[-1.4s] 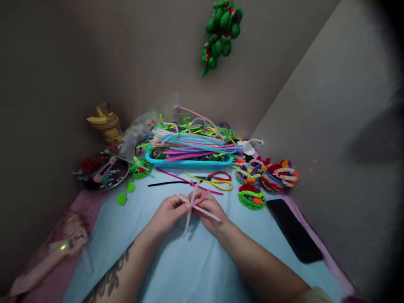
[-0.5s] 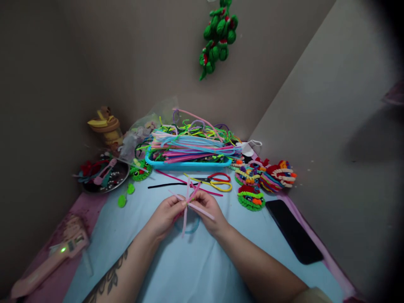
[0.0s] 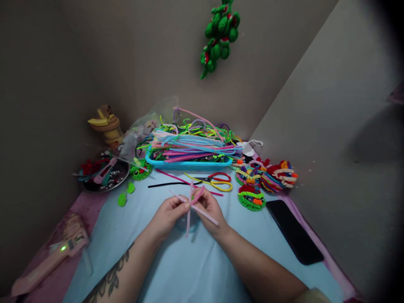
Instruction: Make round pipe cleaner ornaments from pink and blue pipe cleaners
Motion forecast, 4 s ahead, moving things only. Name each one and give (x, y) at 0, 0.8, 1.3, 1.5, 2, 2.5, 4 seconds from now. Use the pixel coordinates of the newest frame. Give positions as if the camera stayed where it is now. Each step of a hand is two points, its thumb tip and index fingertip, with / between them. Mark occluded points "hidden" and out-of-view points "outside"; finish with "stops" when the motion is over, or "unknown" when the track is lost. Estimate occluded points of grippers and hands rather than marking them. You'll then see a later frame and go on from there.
pink pipe cleaner star: (190, 204) (190, 203) (190, 202) (190, 202) (190, 203) (181, 193) (193, 195)
left hand: (190, 203)/(191, 206) (190, 202)/(190, 205) (191, 201)/(191, 205) (190, 201)/(191, 206) (192, 204)/(188, 212) (180, 195)/(180, 196) (183, 198)/(188, 191)

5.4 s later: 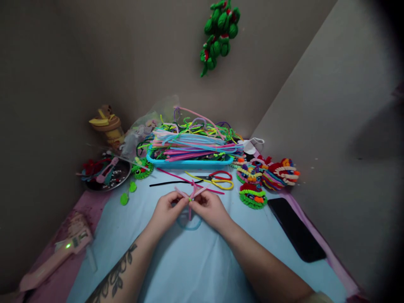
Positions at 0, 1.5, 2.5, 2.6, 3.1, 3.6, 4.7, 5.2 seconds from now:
left hand: (189, 199)/(190, 202) (187, 196)/(188, 204) (190, 197)/(188, 205) (190, 198)/(190, 204) (192, 203)/(192, 206) (190, 199)/(186, 193) (191, 197)/(189, 203) (191, 196)/(188, 202)

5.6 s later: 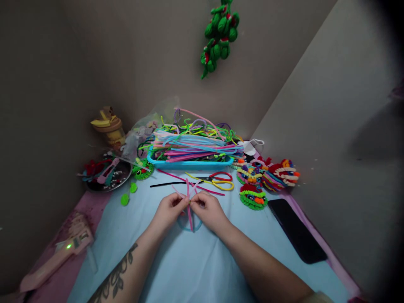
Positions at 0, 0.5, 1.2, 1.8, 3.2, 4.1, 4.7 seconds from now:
pink pipe cleaner star: (189, 200) (186, 202) (189, 202) (189, 200) (188, 199) (189, 202) (177, 196)
left hand: (191, 199)/(188, 204) (187, 197)/(182, 208) (189, 199)/(187, 208) (188, 197)/(187, 206) (187, 199)/(187, 204) (190, 198)/(185, 210) (178, 191)/(177, 202)
right hand: (192, 202)/(191, 206) (191, 203)/(190, 207) (193, 202)/(194, 204) (195, 197)/(193, 197) (191, 201)/(187, 201) (202, 189)/(205, 196) (194, 198)/(193, 193)

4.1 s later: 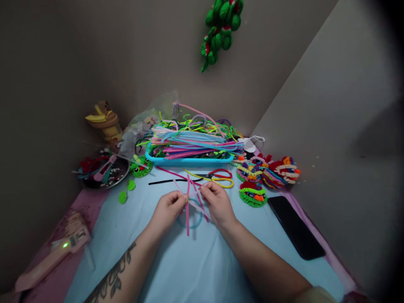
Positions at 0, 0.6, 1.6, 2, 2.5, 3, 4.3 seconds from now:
pink pipe cleaner star: (188, 199) (176, 194) (197, 193) (198, 203) (195, 206) (196, 198) (187, 196)
left hand: (189, 196)/(184, 208) (177, 189)/(176, 200) (195, 208)/(190, 201) (188, 210)/(187, 206) (182, 193)/(182, 193) (179, 189)/(178, 192) (190, 195)/(188, 197)
right hand: (202, 187)/(204, 193) (193, 196)/(192, 190) (197, 192)/(197, 196) (199, 204)/(201, 209) (195, 205)/(196, 209) (195, 196)/(198, 201) (189, 198)/(193, 195)

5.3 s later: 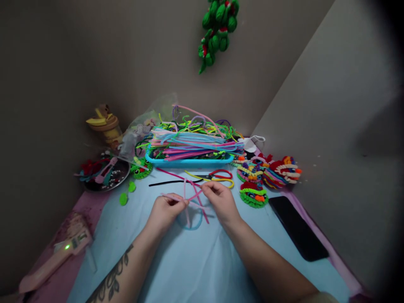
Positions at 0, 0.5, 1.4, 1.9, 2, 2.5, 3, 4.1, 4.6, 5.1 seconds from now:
pink pipe cleaner star: (187, 201) (185, 195) (198, 192) (199, 189) (199, 189) (200, 186) (200, 205) (190, 151) (187, 152) (187, 156)
left hand: (189, 201)/(187, 205) (186, 195)/(184, 195) (196, 208)/(192, 211) (195, 207)/(191, 211) (194, 205)/(191, 210) (193, 201)/(189, 187) (188, 200)/(189, 189) (195, 150)/(189, 147) (191, 150)/(184, 146) (192, 155)/(186, 150)
right hand: (203, 187)/(202, 188) (205, 188)/(198, 181) (200, 188)/(201, 195) (203, 184)/(200, 192) (204, 184)/(200, 190) (203, 186)/(202, 188) (209, 205)/(204, 214) (187, 152)/(184, 155) (193, 155)/(192, 156) (188, 161)/(186, 163)

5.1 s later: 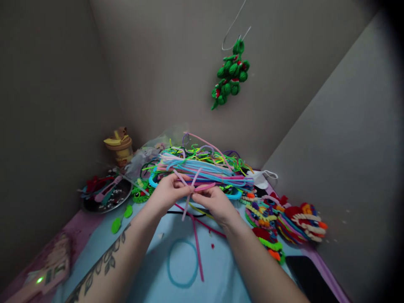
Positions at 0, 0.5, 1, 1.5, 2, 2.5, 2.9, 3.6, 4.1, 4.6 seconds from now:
pink pipe cleaner star: (191, 189) (184, 189) (178, 185) (172, 183) (187, 192) (194, 185) (192, 187) (184, 186) (189, 193) (198, 181)
left hand: (197, 189)/(191, 180) (190, 187)/(185, 179) (183, 184)/(181, 178) (176, 182)/(172, 175) (186, 190)/(183, 173) (197, 184)/(182, 168) (194, 186)/(181, 167) (186, 183)/(184, 177) (190, 193)/(185, 175) (195, 183)/(181, 166)
right hand: (192, 196)/(189, 196) (187, 202)/(186, 204) (187, 207)/(185, 209) (192, 205)/(190, 209) (190, 197)/(189, 203) (194, 190)/(193, 195) (194, 190)/(195, 195) (195, 202)/(195, 204) (196, 196)/(193, 194) (203, 184)/(202, 189)

